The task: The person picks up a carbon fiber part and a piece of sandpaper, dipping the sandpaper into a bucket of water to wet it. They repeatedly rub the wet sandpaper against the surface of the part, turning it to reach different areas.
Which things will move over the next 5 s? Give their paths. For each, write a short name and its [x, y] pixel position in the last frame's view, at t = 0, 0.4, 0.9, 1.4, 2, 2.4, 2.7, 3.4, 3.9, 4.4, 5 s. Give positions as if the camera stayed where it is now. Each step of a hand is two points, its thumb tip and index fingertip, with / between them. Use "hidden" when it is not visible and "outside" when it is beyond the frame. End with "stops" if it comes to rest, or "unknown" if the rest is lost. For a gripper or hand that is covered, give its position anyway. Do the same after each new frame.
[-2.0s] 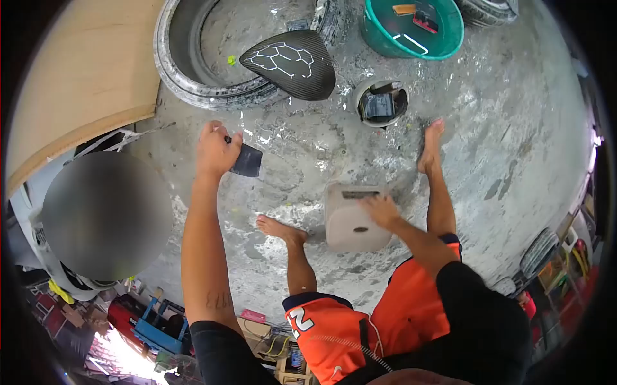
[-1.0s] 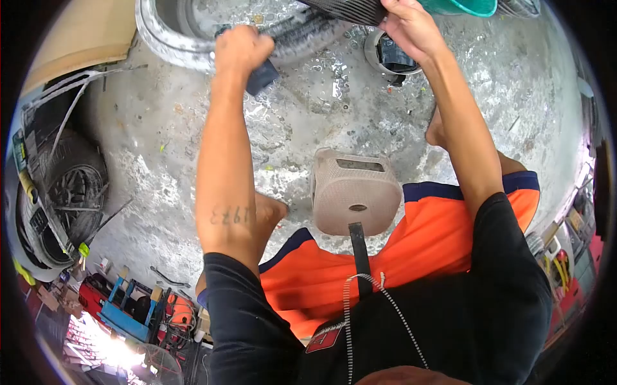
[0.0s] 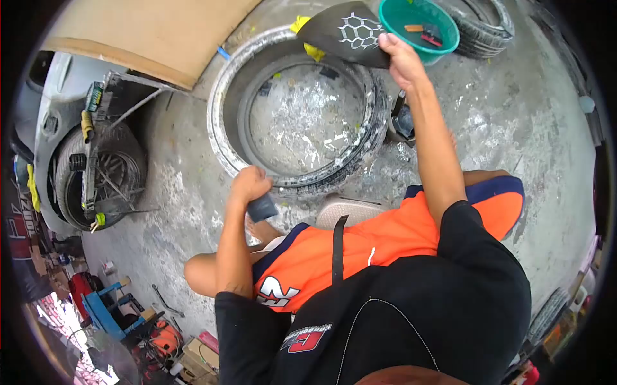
carbon fiber part: [347, 34] [337, 60] [307, 92] [339, 101] [302, 153] [221, 200] [193, 208] [193, 211] [220, 160] [208, 176] [166, 204]
folded sandpaper sheet: [261, 207] [300, 250] [307, 230] [314, 206] [293, 224] [218, 239] [207, 252] [213, 256] [240, 238] [229, 248] [201, 246]
beige plastic stool: [349, 212] [357, 219] [353, 252] [361, 243] stops
white-stained tire: [297, 111] [306, 109] [306, 109] [297, 118] [302, 135] stops
small pot of sandpaper pieces: [402, 122] [402, 122] [402, 122] [402, 122] [402, 122] [402, 122] [407, 132] [410, 143] [410, 143] [406, 181] [404, 199]
teal plastic bucket: [418, 29] [418, 29] [418, 29] [418, 29] [418, 29] [418, 29] [418, 29] [422, 41] [436, 94] [437, 114] [437, 114]
left hand: [268, 177]/[263, 179] [325, 234]/[312, 244] [287, 249]/[278, 251] [330, 174]/[316, 182] [279, 190]/[286, 194] [198, 207]/[196, 216] [190, 218]/[179, 244] [202, 222]/[186, 244] [235, 197]/[200, 224] [224, 211]/[196, 237] [178, 229]/[165, 219]
right hand: [379, 33]/[370, 33] [354, 38]/[343, 36] [332, 81]/[323, 83] [365, 101]/[358, 98] [328, 158]/[324, 162] [392, 134]/[399, 122] [397, 160]/[402, 153] [423, 61]/[421, 58] [449, 133]/[443, 125] [422, 208]/[418, 195] [429, 229]/[426, 230]

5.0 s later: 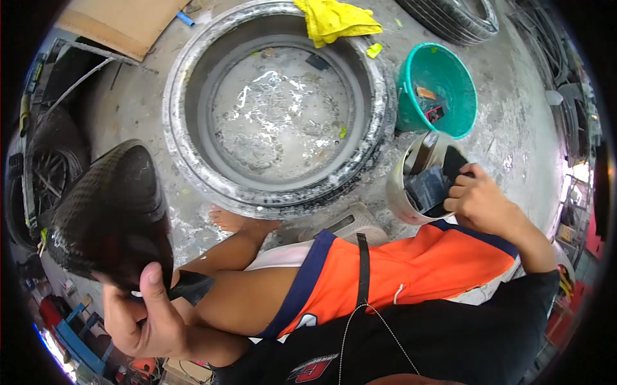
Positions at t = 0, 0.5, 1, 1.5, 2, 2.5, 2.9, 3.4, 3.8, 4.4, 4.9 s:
carbon fiber part: [114, 217] [140, 196] [123, 211] [177, 174] [200, 165] [322, 175] [357, 175] [342, 175] [347, 178] [352, 176] [385, 184]
folded sandpaper sheet: [191, 286] [212, 305] [206, 317] [223, 279] [227, 267] [301, 251] [335, 241] [314, 206] [341, 147] [347, 128] [399, 180]
small pot of sandpaper pieces: [426, 179] [267, 80] [255, 72] stops
teal plastic bucket: [437, 91] [437, 91] [437, 90] [437, 98] [434, 132] [447, 145] stops
left hand: [145, 262]/[119, 248] [172, 243]/[153, 300] [155, 262]/[148, 320] [171, 207]/[150, 273] [181, 189]/[157, 256] [306, 183]/[282, 208] [335, 188]/[314, 212] [279, 149]/[296, 174] [320, 134]/[323, 128] [337, 137]/[327, 126] [383, 186]/[378, 164]
right hand: [459, 210]/[456, 210] [283, 103]/[278, 95] [426, 138]/[428, 119] [428, 137]/[431, 134] [422, 178]/[423, 174] [413, 179]/[407, 141] [391, 191]/[382, 180] [374, 183]/[372, 176] [374, 178]/[374, 168] [383, 180]/[383, 165] [413, 183]/[409, 174]

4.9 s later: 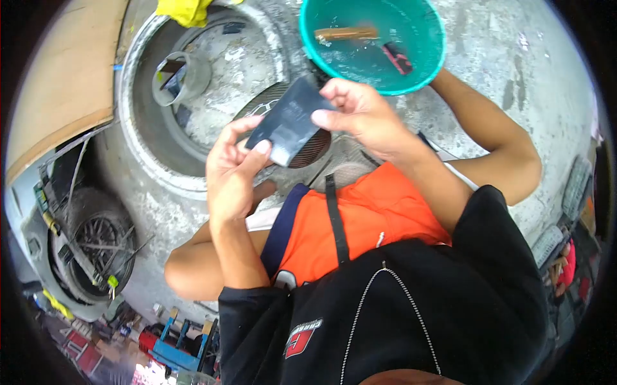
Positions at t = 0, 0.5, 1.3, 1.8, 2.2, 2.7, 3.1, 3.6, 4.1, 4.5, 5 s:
folded sandpaper sheet: [291, 120] [227, 120] [220, 111] [278, 100] [293, 96] [302, 106] [295, 106] [306, 113] [306, 161] [312, 133] [306, 128]
red and black sanding block: [397, 58] [381, 40] [327, 63] [322, 100] [257, 96] [262, 106] [257, 108] [264, 114] [274, 129] [271, 124] [269, 124]
left hand: [267, 140]/[258, 117] [212, 146]/[201, 126] [203, 140]/[195, 129] [257, 127]/[252, 105] [277, 119]/[256, 101] [264, 118]/[253, 107] [254, 120]/[253, 111] [259, 131]/[253, 118] [273, 144]/[254, 130] [282, 139]/[264, 124] [279, 131]/[263, 123]
right hand: [313, 116]/[310, 105] [388, 53]/[388, 29] [345, 75]/[339, 52] [321, 129]/[310, 124] [312, 130]/[298, 79] [313, 127]/[298, 86] [311, 136]/[294, 87] [319, 141]/[299, 92] [316, 145]/[301, 144] [310, 150]/[294, 133] [308, 179]/[284, 112]

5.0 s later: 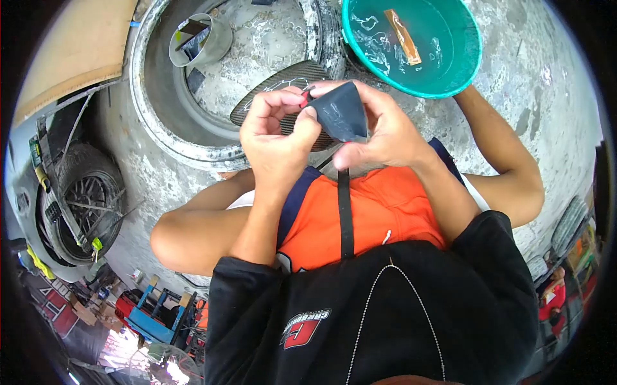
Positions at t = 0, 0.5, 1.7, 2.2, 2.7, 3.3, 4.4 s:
carbon fiber part: [284, 85] [284, 85] [292, 91] [288, 90] [246, 104] [184, 103] [158, 116]
folded sandpaper sheet: [341, 112] [349, 105] [384, 70] [331, 82] [310, 23] [394, 23] [384, 47]
red and black sanding block: [307, 98] [316, 98] [366, 65] [325, 101] [323, 44] [399, 29] [378, 46]
left hand: [310, 109]/[295, 98] [325, 106]/[312, 95] [278, 69]/[282, 77] [280, 66]/[278, 75] [263, 165]/[205, 97] [178, 181]/[176, 139] [184, 189]/[170, 157]
right hand: [338, 165]/[321, 90] [337, 116]/[331, 101] [377, 78]/[368, 57] [319, 81]/[315, 69] [314, 12]/[304, 10] outside [382, 50]/[385, 29]

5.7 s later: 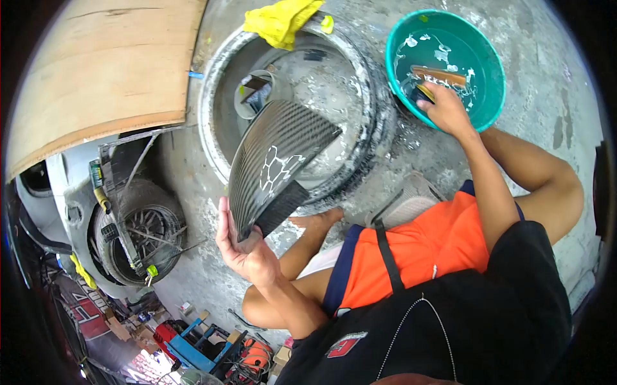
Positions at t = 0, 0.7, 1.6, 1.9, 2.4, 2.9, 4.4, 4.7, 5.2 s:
carbon fiber part: [275, 164] [337, 172] [332, 175] [336, 175] [338, 172] stops
folded sandpaper sheet: [423, 93] [402, 129] [381, 159] [364, 177] [382, 150] [370, 178] [399, 136] [401, 134] [374, 156]
red and black sanding block: [418, 93] [392, 126] [364, 146] [352, 161] [368, 145] [358, 162] [389, 133] [391, 128] [368, 137]
left hand: [254, 231]/[221, 210] [314, 223]/[305, 189] [324, 213]/[317, 181] [323, 204]/[320, 178] [336, 205]/[320, 182] [327, 200]/[322, 179] [332, 200]/[321, 179] [326, 205]/[318, 178] [326, 205]/[319, 178]
right hand: [420, 103]/[422, 88] [394, 137]/[395, 125] [394, 165]/[368, 147] [385, 182]/[357, 162] [370, 156]/[374, 145] [375, 177]/[365, 164] [390, 132]/[395, 130] [390, 131]/[397, 127] [390, 165]/[377, 140]

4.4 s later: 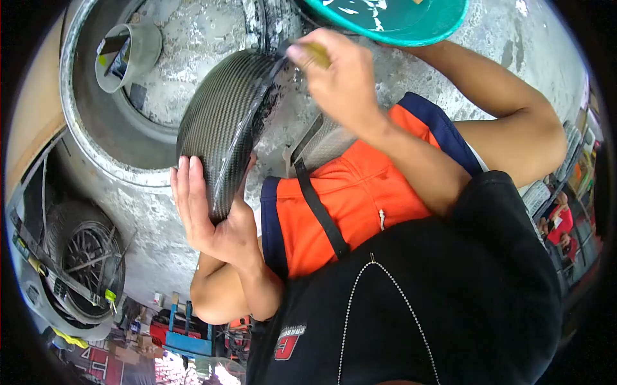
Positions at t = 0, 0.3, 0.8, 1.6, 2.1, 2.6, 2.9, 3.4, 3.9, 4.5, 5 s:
carbon fiber part: [224, 125] [224, 125] [220, 125] [214, 130] [210, 134] [210, 137] [213, 130] [217, 129] [217, 126] [203, 143] [171, 153]
folded sandpaper sheet: [307, 54] [309, 49] [266, 95] [272, 84] [245, 114] [247, 120] [243, 145] [270, 66] [277, 64] [339, 42] [262, 120]
red and black sanding block: [289, 52] [292, 44] [251, 68] [255, 61] [227, 83] [226, 89] [225, 115] [259, 50] [264, 53] [317, 60] [214, 141]
left hand: [224, 174]/[195, 155] [216, 184]/[191, 155] [217, 184]/[193, 153] unknown
right hand: [290, 51]/[299, 46] [290, 49]/[301, 40] [296, 102]/[267, 68] [303, 83]/[270, 53] [268, 118]/[230, 89] [280, 113]/[231, 94] [267, 126]/[233, 112] [293, 71]/[265, 43] [295, 67]/[274, 46] [361, 33]/[313, 18] [248, 133]/[204, 106]

